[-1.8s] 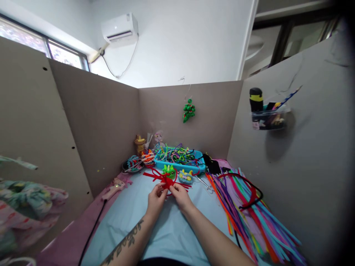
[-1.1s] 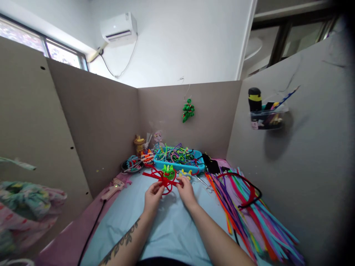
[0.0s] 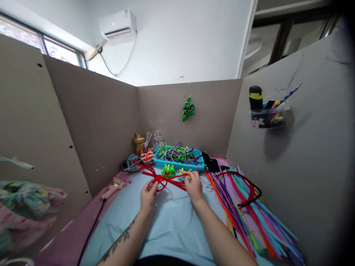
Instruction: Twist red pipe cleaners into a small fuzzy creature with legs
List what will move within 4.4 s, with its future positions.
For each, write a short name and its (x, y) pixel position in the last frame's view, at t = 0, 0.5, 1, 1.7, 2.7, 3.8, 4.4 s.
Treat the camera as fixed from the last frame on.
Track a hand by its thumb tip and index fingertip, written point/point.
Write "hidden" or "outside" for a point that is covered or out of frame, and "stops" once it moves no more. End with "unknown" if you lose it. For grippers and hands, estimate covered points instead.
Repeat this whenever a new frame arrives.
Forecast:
red pipe cleaner creature: (159, 179) (162, 180) (161, 180) (165, 181) (166, 181) (168, 181) (164, 177)
left hand: (158, 182)/(156, 180) (160, 183)/(159, 180) (160, 182)/(158, 180) (164, 185)/(163, 182) (167, 187)/(164, 182) (170, 189)/(165, 182) (165, 186)/(159, 180)
right hand: (188, 176)/(185, 174) (178, 178)/(177, 179) (182, 176)/(182, 178) (176, 179)/(176, 181) (177, 178)/(177, 180) unknown

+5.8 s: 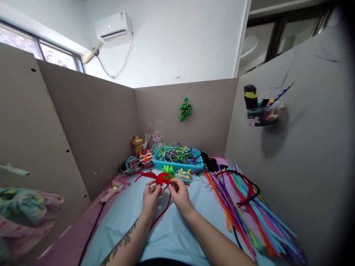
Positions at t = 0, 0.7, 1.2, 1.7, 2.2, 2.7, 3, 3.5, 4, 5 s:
left hand: (161, 185)/(156, 182) (164, 187)/(161, 181) (164, 187)/(162, 182) (165, 188)/(161, 183) (165, 187)/(160, 183) (165, 189)/(161, 184) (165, 189)/(161, 184) (165, 189)/(160, 184) (166, 189)/(162, 184) (168, 190)/(163, 186)
right hand: (170, 186)/(169, 183) (173, 184)/(171, 185) (169, 188)/(168, 188) (170, 187)/(170, 190) (169, 187)/(168, 189) (170, 188)/(166, 189) (171, 188)/(168, 190) (170, 188)/(167, 189) (171, 188)/(169, 188) (169, 187)/(171, 192)

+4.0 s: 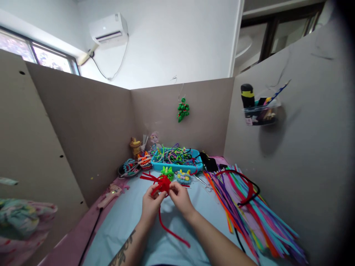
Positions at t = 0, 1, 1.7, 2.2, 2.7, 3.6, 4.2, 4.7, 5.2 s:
left hand: (166, 192)/(161, 187) (167, 193)/(162, 189) (157, 189)/(154, 185) (162, 191)/(159, 189) (164, 191)/(159, 187) (164, 192)/(161, 188) (165, 192)/(160, 186) stops
right hand: (170, 191)/(168, 190) (169, 189)/(170, 195) (161, 205)/(152, 204) (176, 180)/(173, 182) (167, 188)/(168, 189) (167, 189)/(167, 188) (166, 192)/(167, 192) (167, 189)/(169, 189) (166, 190)/(167, 193)

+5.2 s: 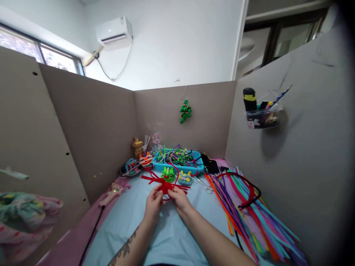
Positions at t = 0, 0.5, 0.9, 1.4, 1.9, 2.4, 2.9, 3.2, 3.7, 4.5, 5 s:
right hand: (167, 190)/(168, 193) (169, 187)/(171, 190) (165, 192)/(166, 194) (169, 188)/(170, 191) (170, 188)/(172, 190) (170, 187)/(172, 195) (170, 189)/(171, 195) (169, 189)/(172, 195) (185, 184)/(181, 180) (182, 180)/(179, 180) (171, 188)/(170, 188)

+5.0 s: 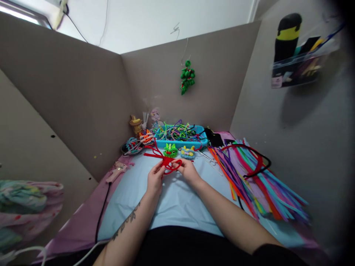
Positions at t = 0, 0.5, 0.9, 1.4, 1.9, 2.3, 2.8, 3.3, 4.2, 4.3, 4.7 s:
right hand: (173, 164)/(172, 163) (173, 163)/(172, 163) (175, 161)/(174, 160) (177, 159)/(176, 159) (169, 170)/(172, 162) (167, 173)/(168, 159) (172, 169)/(172, 158) (168, 173)/(168, 175) (173, 164)/(173, 162) (172, 166)/(171, 162) (172, 167)/(171, 167)

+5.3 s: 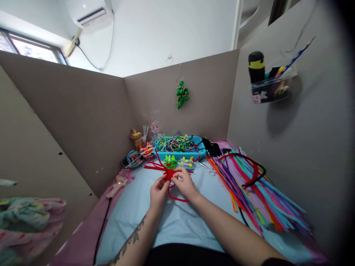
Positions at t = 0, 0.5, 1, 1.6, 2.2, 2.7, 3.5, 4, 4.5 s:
left hand: (170, 182)/(167, 176) (168, 181)/(165, 175) (168, 181)/(166, 175) (170, 181)/(167, 175) (164, 179)/(160, 173) (161, 178)/(159, 175) (168, 181)/(167, 176) (166, 180)/(160, 173) (165, 180)/(161, 172)
right hand: (173, 178)/(173, 180) (172, 178)/(173, 177) (173, 176)/(173, 178) (173, 176)/(172, 177) (167, 186)/(163, 181) (173, 176)/(171, 175) (172, 174)/(172, 179) (178, 169)/(178, 172) (179, 168)/(180, 169)

